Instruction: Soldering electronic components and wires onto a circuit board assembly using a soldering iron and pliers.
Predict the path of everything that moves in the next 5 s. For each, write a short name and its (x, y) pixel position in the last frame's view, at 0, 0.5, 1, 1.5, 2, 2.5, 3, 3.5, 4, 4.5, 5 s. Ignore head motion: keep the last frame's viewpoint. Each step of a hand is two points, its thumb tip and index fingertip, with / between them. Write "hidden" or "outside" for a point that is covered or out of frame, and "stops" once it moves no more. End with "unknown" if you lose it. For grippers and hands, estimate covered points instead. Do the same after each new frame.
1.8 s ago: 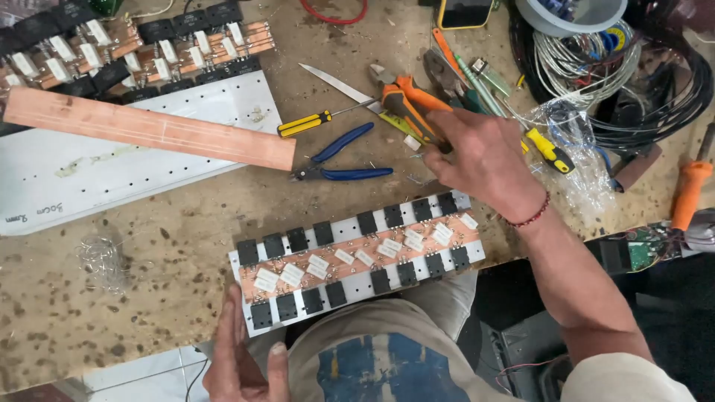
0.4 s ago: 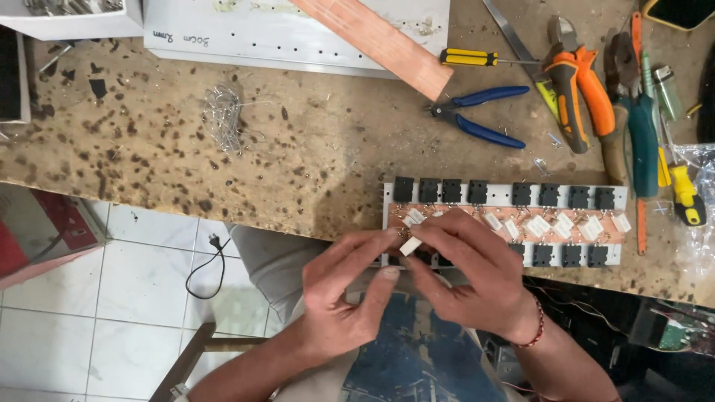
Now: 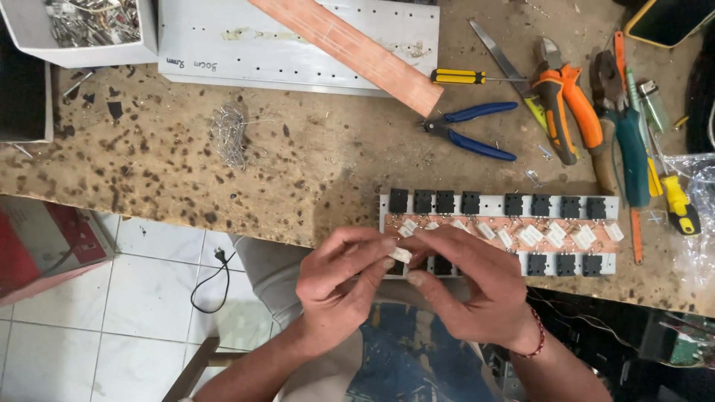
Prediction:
small white ceramic resistor: (401, 256) (409, 263) (406, 261) (406, 280) (403, 300) (407, 288) (405, 291) (414, 292) (413, 291) (383, 257) (381, 254)
blue-handled flush cutters: (463, 128) (463, 128) (463, 128) (463, 128) (463, 128) (463, 128) (463, 128) (463, 128) (463, 128) (460, 130) (513, 161)
left hand: (388, 257)/(390, 243) (398, 262)/(401, 254) (399, 266)/(396, 253) (400, 304)/(400, 289) (393, 301)/(393, 280) (398, 274)/(401, 255) (401, 271)/(411, 251) (408, 282)/(414, 261) (424, 304)/(419, 260) (387, 263)/(380, 252) (389, 267)/(379, 252)
right hand: (416, 277)/(419, 232) (418, 278)/(421, 246) (421, 273)/(422, 239) (417, 290)/(414, 264) (411, 316)/(407, 282) (420, 305)/(420, 272) (411, 304)/(410, 279) (423, 314)/(430, 283) (423, 317)/(430, 285) (476, 166)/(477, 116) (489, 183)/(506, 156)

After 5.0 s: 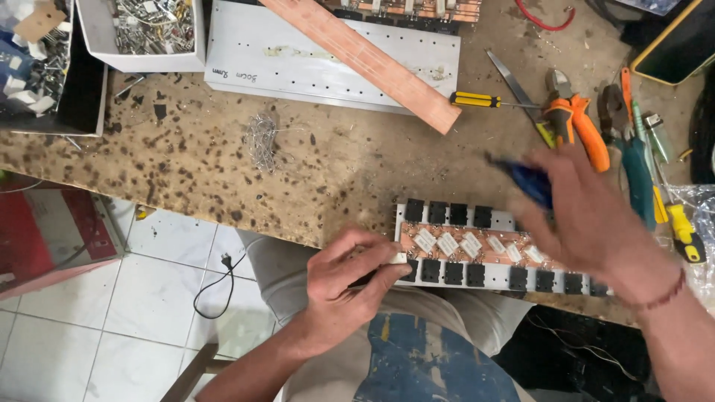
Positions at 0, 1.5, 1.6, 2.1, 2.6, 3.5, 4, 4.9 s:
small white ceramic resistor: (398, 258) (406, 259) (404, 259) (405, 270) (408, 270) (408, 279) (409, 268) (405, 258)
blue-handled flush cutters: (525, 179) (471, 254) (469, 268) (457, 282) (453, 282) (456, 299) (457, 295) (530, 277)
left hand: (409, 266)/(401, 251) (407, 259)/(404, 249) (403, 265)/(404, 246) (404, 274)/(419, 258) (406, 268)/(418, 256) (397, 255)/(418, 265) (392, 251)/(413, 251) (412, 267)/(403, 246)
right hand: (503, 198)/(518, 174) (469, 288)/(477, 226) (465, 295)/(466, 233) (445, 301)/(460, 242) (440, 298)/(455, 243) (453, 317)/(434, 283) (452, 313)/(436, 277) (528, 297)/(505, 242)

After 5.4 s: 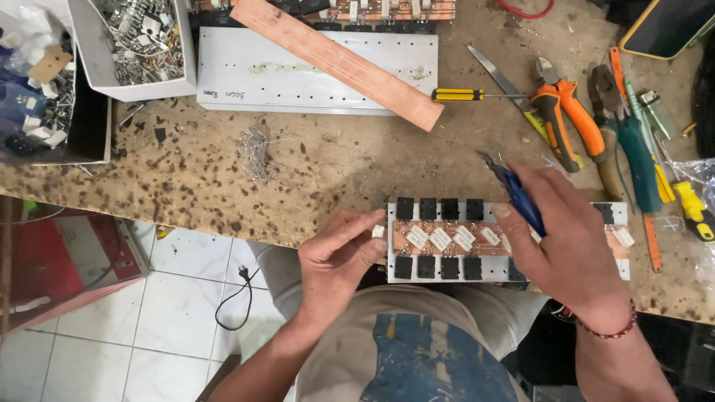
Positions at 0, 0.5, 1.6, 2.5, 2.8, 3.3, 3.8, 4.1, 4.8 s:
small white ceramic resistor: (379, 231) (386, 233) (404, 221) (399, 230) (398, 231) (400, 231) (401, 232) (396, 227) (394, 232)
blue-handled flush cutters: (515, 192) (479, 224) (458, 211) (492, 148) stops
left hand: (384, 247)/(375, 216) (379, 240)/(382, 218) (402, 228)/(396, 209) (398, 230)/(399, 219) (396, 229)/(398, 217) (396, 227)/(400, 218) (397, 230)/(399, 218) (390, 226)/(397, 214) (355, 222)/(360, 205)
right hand: (502, 209)/(509, 164) (465, 241)/(467, 194) (427, 231)/(440, 216) (436, 216)/(439, 203) (403, 245)/(409, 239) (423, 250)/(422, 238) (401, 243)/(413, 233) (397, 229)/(407, 233) (394, 245)/(399, 239)

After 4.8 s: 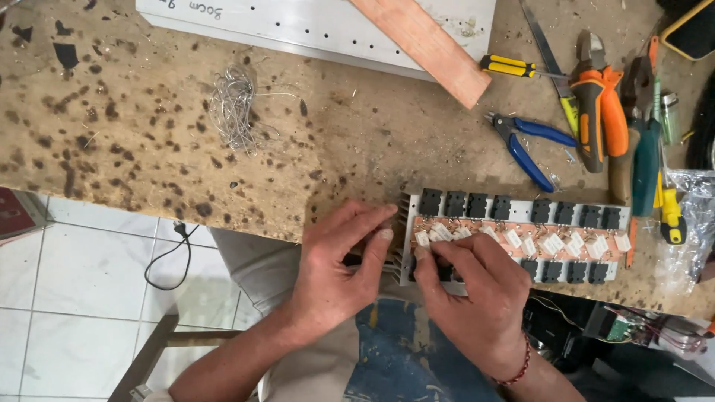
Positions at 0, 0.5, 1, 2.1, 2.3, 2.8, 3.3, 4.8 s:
small white ceramic resistor: (422, 238) (423, 240) (422, 239) (436, 238) (437, 237) (435, 244) (431, 240) (426, 242)
left hand: (387, 230)/(395, 208) (386, 234)/(393, 209) (391, 237)/(398, 216) (427, 237)/(427, 219) (428, 238)/(430, 213) (418, 231)/(431, 206) (416, 237)/(430, 211) (413, 252)/(408, 231)
right hand: (422, 254)/(429, 247) (423, 267)/(432, 248) (423, 268)/(432, 247) (459, 261)/(462, 241) (469, 258)/(470, 241) (460, 264)/(463, 244) (439, 249)/(440, 229) (479, 264)/(484, 238)

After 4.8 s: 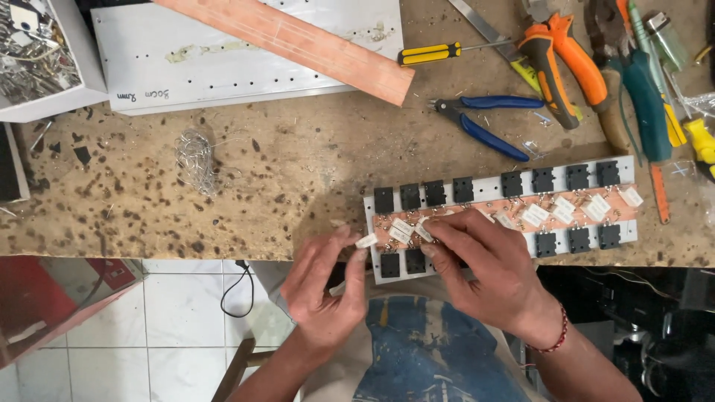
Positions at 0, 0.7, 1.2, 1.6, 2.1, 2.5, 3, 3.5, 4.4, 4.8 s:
small white ceramic resistor: (366, 240) (377, 239) (371, 242) (366, 235) (357, 237) (362, 249) (378, 277) (375, 287) (370, 247) (369, 263)
left hand: (359, 252)/(343, 234) (370, 234)/(368, 229) (365, 233)/(360, 227) (339, 225)/(329, 210) (318, 216)/(310, 206) (341, 245)/(311, 217) (358, 284)/(336, 240) (355, 283)/(352, 264) (362, 262)/(336, 221) (369, 268)/(341, 226)
right hand: (428, 251)/(426, 225) (396, 253)/(393, 239) (386, 251)/(377, 229) (373, 247)/(376, 237) (362, 249)/(360, 239) (369, 264)/(367, 243) (403, 302)/(397, 278) (403, 315)/(393, 293) (374, 269)/(386, 261) (383, 278)/(383, 252)

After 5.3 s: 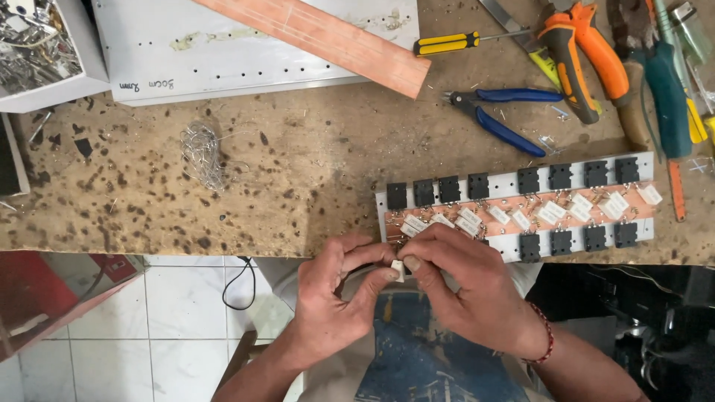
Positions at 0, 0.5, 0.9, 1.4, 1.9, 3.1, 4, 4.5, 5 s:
small white ceramic resistor: (398, 269) (383, 239) (392, 234) (396, 233) (397, 235) (393, 242) (395, 232) (401, 233) (403, 232)
left hand: (396, 271)/(372, 247) (378, 243)/(363, 216) (390, 238)/(384, 223) (391, 236)/(387, 224) (392, 238)/(391, 227) (401, 255)/(388, 232) (398, 245)/(391, 230) (403, 243)/(400, 239) (402, 241)/(397, 230)
right hand: (412, 263)/(399, 255) (440, 246)/(434, 229) (444, 270)/(441, 247) (433, 265)/(430, 245) (432, 261)/(429, 243) (418, 239)/(404, 235) (444, 224)/(430, 208) (454, 236)/(443, 221) (453, 238)/(443, 221)

